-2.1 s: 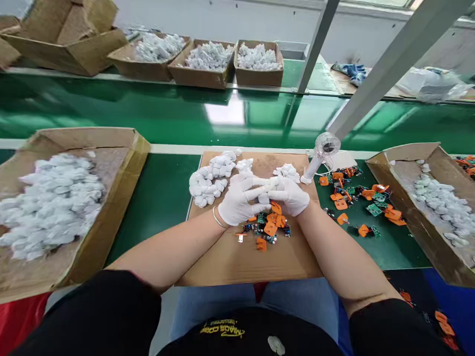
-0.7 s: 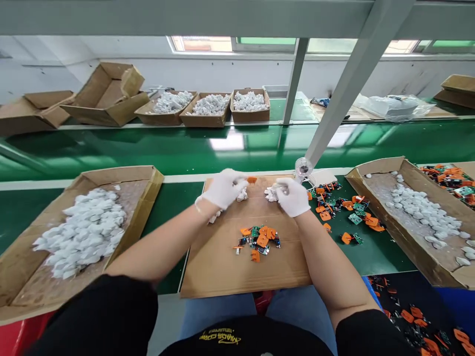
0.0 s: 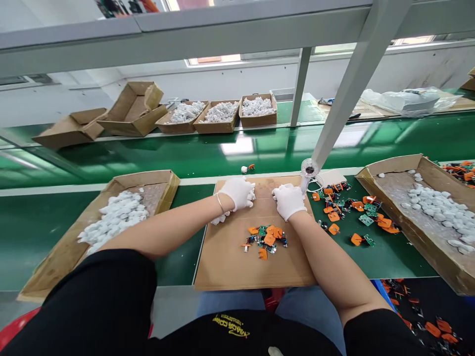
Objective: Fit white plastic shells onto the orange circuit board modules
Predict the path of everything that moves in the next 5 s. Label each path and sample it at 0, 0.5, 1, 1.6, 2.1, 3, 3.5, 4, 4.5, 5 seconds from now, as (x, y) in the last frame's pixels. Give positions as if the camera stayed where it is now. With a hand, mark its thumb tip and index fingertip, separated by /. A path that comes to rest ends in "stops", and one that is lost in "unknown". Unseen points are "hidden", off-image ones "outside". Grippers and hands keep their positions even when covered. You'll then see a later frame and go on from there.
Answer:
orange circuit board module: (254, 231) (254, 231) (254, 231) (254, 231) (254, 231) (261, 229) (253, 221) (255, 207) (256, 201) (253, 202)
left hand: (254, 202)/(250, 187) (251, 202)/(251, 190) (248, 198)/(245, 195) (264, 204)/(264, 201) (261, 201)/(256, 195) (258, 237)/(266, 228) (262, 214)/(267, 214) (260, 203)/(259, 193) (261, 202)/(259, 191) (256, 197)/(256, 189)
right hand: (277, 200)/(275, 197) (275, 199)/(273, 195) (274, 191)/(271, 188) (271, 205)/(268, 204) (262, 198)/(262, 197) (264, 192)/(267, 187) (268, 192)/(267, 185) (268, 197)/(269, 190) (265, 200)/(264, 196) (261, 209)/(260, 202)

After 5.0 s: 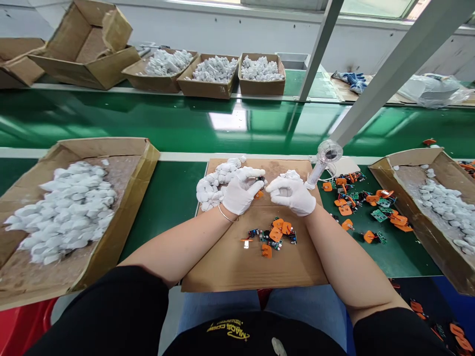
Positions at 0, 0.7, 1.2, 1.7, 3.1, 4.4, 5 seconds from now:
orange circuit board module: (260, 189) (263, 186) (261, 185) (266, 191) (266, 198) stops
left hand: (264, 183)/(263, 174) (266, 191)/(265, 179) (265, 190)/(264, 178) (269, 194)/(269, 183) (276, 203)/(272, 189) (277, 204)/(276, 194) (273, 199)/(272, 190)
right hand: (270, 199)/(269, 190) (275, 184)/(272, 177) (276, 183)/(273, 175) unknown

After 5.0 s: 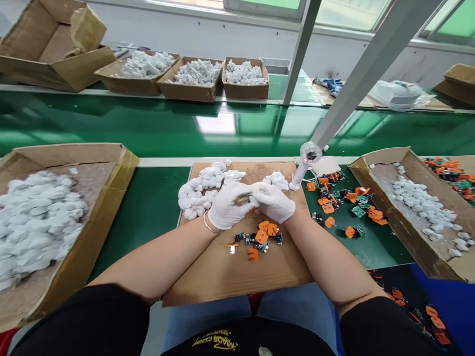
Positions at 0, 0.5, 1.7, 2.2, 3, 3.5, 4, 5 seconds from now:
orange circuit board module: (249, 203) (248, 202) (253, 204) hidden hidden (256, 205) (260, 206) (255, 209)
left hand: (258, 201)/(256, 193) (256, 203)/(257, 197) (252, 204)/(255, 198) (258, 201)/(260, 192) (257, 201)/(261, 190) (260, 215)/(259, 179) (261, 216)/(262, 179) (261, 217)/(262, 206)
right hand: (252, 197)/(254, 195) (249, 206)/(251, 202) (238, 213)/(245, 204) (245, 203)/(242, 205) (247, 203)/(244, 202) (256, 205)/(247, 194) (258, 202)/(250, 197) (252, 210)/(255, 213)

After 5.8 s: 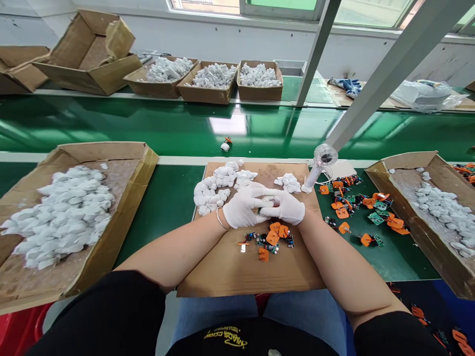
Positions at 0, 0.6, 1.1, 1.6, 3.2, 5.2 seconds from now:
orange circuit board module: (269, 209) (271, 211) (271, 209) (271, 210) hidden (183, 145)
white plastic shell: (266, 203) (264, 204) (263, 197) (262, 197) hidden (172, 146)
left hand: (273, 212)/(276, 209) (270, 209)/(267, 197) (272, 207)/(272, 188) (271, 208)/(270, 193) unknown
right hand: (258, 215)/(253, 202) (260, 208)/(262, 204) (264, 200)/(263, 204) (271, 189)/(265, 199) (285, 177)/(284, 170) (268, 189)/(266, 185)

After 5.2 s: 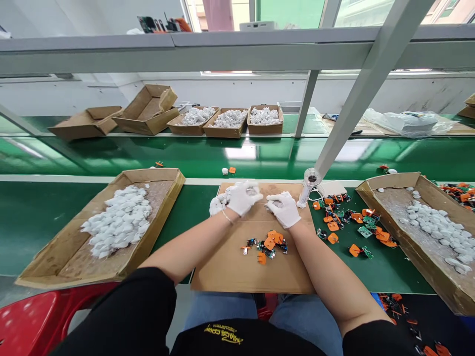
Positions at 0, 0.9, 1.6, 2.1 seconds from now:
orange circuit board module: (247, 246) (247, 246) (258, 216) (262, 208)
left hand: (259, 192)/(259, 185) (261, 212)/(260, 202) (262, 214)/(264, 208) (264, 212)/(261, 203)
right hand: (266, 203)/(265, 200) (254, 207)/(261, 204) (269, 197)/(271, 194) (267, 203)/(268, 198)

